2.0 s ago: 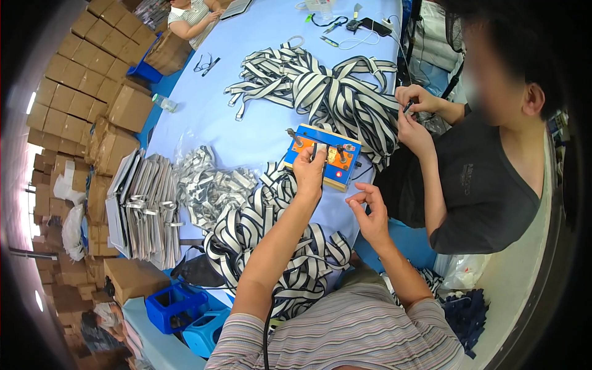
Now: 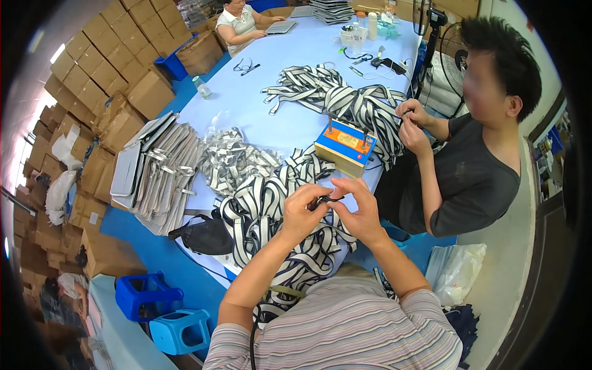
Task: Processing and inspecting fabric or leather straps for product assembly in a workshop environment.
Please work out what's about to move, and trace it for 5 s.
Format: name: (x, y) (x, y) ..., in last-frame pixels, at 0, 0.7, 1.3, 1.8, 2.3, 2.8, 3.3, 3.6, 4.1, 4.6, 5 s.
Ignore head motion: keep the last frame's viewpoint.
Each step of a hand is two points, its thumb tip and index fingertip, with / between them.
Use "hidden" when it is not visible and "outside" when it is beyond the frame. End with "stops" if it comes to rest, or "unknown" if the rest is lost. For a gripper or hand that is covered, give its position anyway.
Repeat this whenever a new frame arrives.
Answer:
long black-edged white strap: (323, 199) (345, 230) (330, 211) (332, 211) hidden hidden hidden hidden hidden hidden hidden
long black-edged white strap: hidden hidden (311, 209) (311, 209) (311, 209) (312, 214) (278, 209) (244, 206) (278, 207) (283, 214) (270, 184)
left hand: (327, 202)/(328, 192) (328, 262)/(333, 236) (325, 273)/(328, 248) (323, 274)/(322, 253) (325, 274)/(324, 253) (315, 218)/(305, 201) (277, 208)/(281, 203) (243, 204)/(247, 196) (280, 205)/(284, 205) (286, 210)/(291, 209) (272, 180)/(278, 178)
right hand: (334, 204)/(334, 183) (353, 222)/(354, 208) (328, 209)/(332, 196) (334, 205)/(336, 198) (318, 204)/(321, 196) (320, 209)/(323, 206) (312, 180)/(314, 169) (314, 180)/(318, 174) (319, 173)/(321, 173) (312, 181)/(319, 174) (318, 179)/(323, 178)

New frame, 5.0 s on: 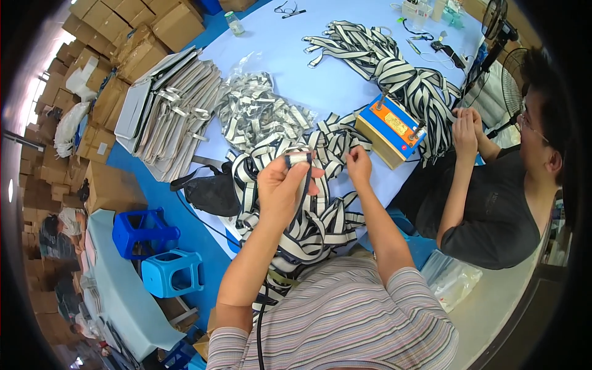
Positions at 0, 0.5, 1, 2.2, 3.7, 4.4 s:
long black-edged white strap: (300, 166) (320, 179) (327, 190) (322, 196) stops
short black-edged white webbing piece: (352, 152) (339, 190) (340, 195) (332, 194) (334, 193) (340, 193)
left hand: (302, 161)/(310, 158) (322, 180)/(327, 173) (327, 195)/(331, 184) (328, 199)/(330, 189) (331, 197)/(331, 190) (341, 205)/(342, 190)
right hand: (348, 154)/(354, 155) (342, 182)/(343, 177) (343, 186)/(347, 183) (342, 189)/(338, 186) (343, 194)/(343, 187) (352, 193)/(353, 189)

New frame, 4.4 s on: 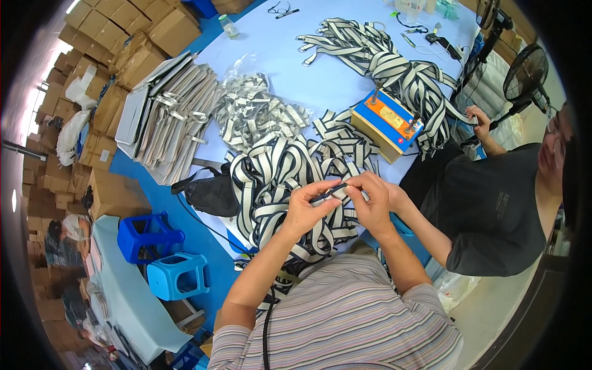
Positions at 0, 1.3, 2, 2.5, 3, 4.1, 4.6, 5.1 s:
long black-edged white strap: (320, 196) (344, 184) (383, 116) (385, 117) (386, 116) (391, 120) stops
short black-edged white webbing piece: (336, 189) (354, 184) (387, 109) (389, 111) (390, 111) (396, 117) (392, 112) (395, 116)
left hand: (338, 201)/(338, 186) (350, 189)/(349, 184) (386, 109)/(385, 109) (389, 112)/(389, 113) (390, 112)/(389, 113) (396, 118)/(393, 121) (390, 111)/(390, 113) (394, 116)/(391, 118)
right hand: (348, 188)/(349, 184) (363, 186)/(362, 179) (399, 167)/(397, 159) (405, 168)/(402, 163) stops

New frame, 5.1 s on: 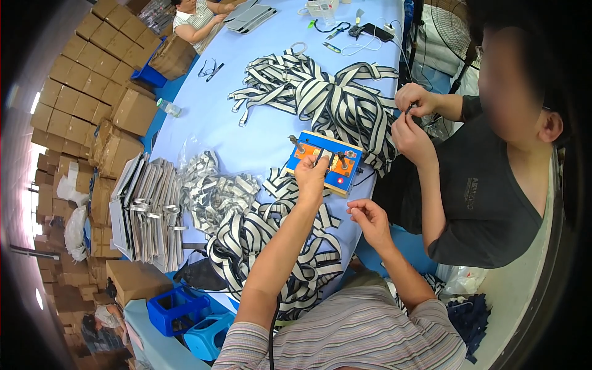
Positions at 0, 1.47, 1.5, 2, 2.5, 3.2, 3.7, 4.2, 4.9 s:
long black-edged white strap: (323, 162) (264, 263) (263, 265) (270, 286) (291, 232) (318, 166) (319, 167) (322, 162) (322, 162)
short black-edged white webbing piece: (327, 155) (278, 253) (277, 255) (286, 276) (298, 223) (322, 156) (323, 159) (326, 154) (326, 154)
left hand: (325, 156)/(323, 159) (279, 258)/(270, 253) (278, 259)/(270, 255) (287, 275)/(279, 271) (303, 225)/(303, 216) (320, 156)/(321, 158) stops
right hand: (355, 210)/(350, 206) (289, 260)/(280, 231) (292, 261)/(284, 232) (289, 285)/(285, 271) (306, 224)/(307, 222) (361, 198)/(360, 186) (360, 197)/(359, 186) stops

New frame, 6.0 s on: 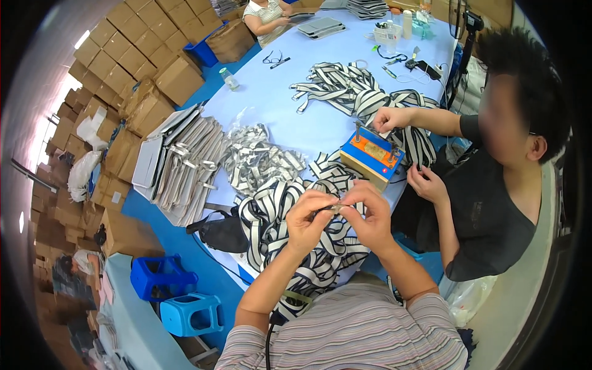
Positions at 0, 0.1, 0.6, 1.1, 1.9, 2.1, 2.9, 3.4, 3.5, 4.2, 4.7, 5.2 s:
long black-edged white strap: (327, 210) (321, 215) (311, 237) (337, 230) (345, 234) (345, 236) hidden hidden hidden hidden hidden hidden
short black-edged white webbing piece: (336, 209) (331, 212) (335, 232) (359, 223) (360, 205) hidden hidden hidden hidden hidden hidden hidden
long black-edged white strap: hidden hidden hidden hidden hidden (332, 202) (324, 208) (313, 205) (315, 209) stops
short black-edged white webbing piece: hidden hidden hidden hidden hidden hidden hidden (351, 188) (351, 189) (334, 216) (331, 216) (331, 220)
left hand: (331, 210)/(333, 201) (332, 219)/(334, 207) (320, 239)/(323, 227) (349, 234)/(353, 217) (327, 276)/(331, 252) (328, 275)/(331, 251) (328, 210)/(319, 219) (313, 203)/(316, 200) (313, 205)/(317, 204) (319, 211)/(322, 204) (322, 215)/(322, 208) (324, 214)/(319, 210)
right hand: (342, 208)/(348, 205) (338, 212)/(343, 204) (335, 235)/(332, 229) (358, 230)/(360, 214) (365, 207)/(366, 198) (339, 204)/(340, 199) (329, 226)/(330, 224) (348, 207)/(350, 202) (347, 206)/(349, 202) (335, 210)/(334, 217) stops

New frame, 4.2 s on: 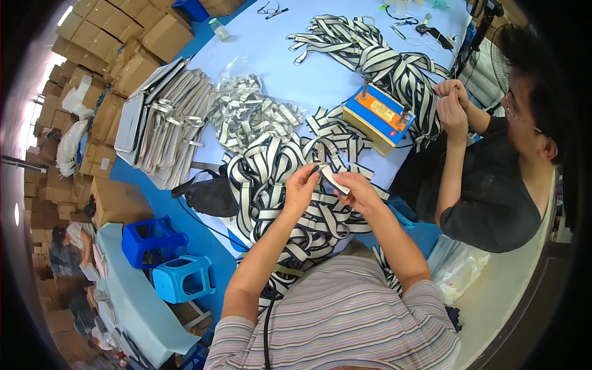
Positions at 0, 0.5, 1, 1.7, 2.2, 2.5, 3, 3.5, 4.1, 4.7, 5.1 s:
long black-edged white strap: (314, 170) (318, 172) (314, 174) (228, 200) (242, 206) (251, 210) (268, 216) (323, 166) (326, 173) (325, 175) (321, 180)
short black-edged white webbing piece: (334, 180) (332, 180) (330, 185) (344, 175) (338, 170) (343, 159) (337, 183) (336, 179) (340, 185) (336, 187) (328, 194)
left hand: (318, 173)/(321, 166) (321, 178)/(321, 170) (323, 177)/(318, 172) (227, 202)/(228, 201) (134, 302)/(120, 294) (58, 152)/(49, 85) (260, 219)/(258, 213) (324, 171)/(326, 158) (330, 176)/(330, 169) (327, 180)/(328, 170) (325, 182)/(324, 174)
right hand: (336, 174)/(334, 181) (334, 173)/(333, 178) (333, 178)/(335, 178) (340, 167)/(342, 164) (338, 163)/(341, 162) (340, 151)/(344, 150) (336, 178)/(340, 174) (337, 171)/(339, 168) (341, 179)/(344, 172) (337, 179)/(337, 174) (338, 176)/(337, 179)

